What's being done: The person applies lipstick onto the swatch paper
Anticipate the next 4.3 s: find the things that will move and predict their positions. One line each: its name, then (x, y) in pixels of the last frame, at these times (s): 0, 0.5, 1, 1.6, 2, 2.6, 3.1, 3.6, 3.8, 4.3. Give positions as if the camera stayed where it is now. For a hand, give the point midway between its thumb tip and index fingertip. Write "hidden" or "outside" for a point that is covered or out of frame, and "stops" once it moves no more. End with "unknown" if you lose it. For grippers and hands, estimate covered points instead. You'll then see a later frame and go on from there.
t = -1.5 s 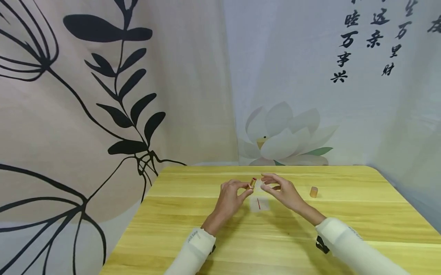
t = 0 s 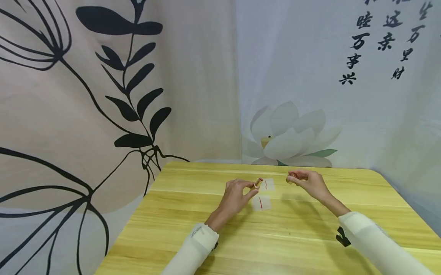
gold lipstick tube: (258, 184) (260, 181) (258, 181) (255, 183) (254, 184) hidden hidden (242, 186) (233, 186) (220, 191)
orange lipstick cap: (291, 178) (267, 172) (262, 174) (258, 177) (257, 181) hidden hidden (244, 180) (234, 181) (221, 185)
left hand: (253, 189) (255, 188) (253, 186) (253, 186) (253, 187) (251, 189) (252, 189) (241, 186) (232, 185) (219, 190)
right hand: (284, 176) (262, 168) (256, 170) (252, 175) (251, 177) (251, 180) (250, 181) (252, 181) (261, 182) (279, 190)

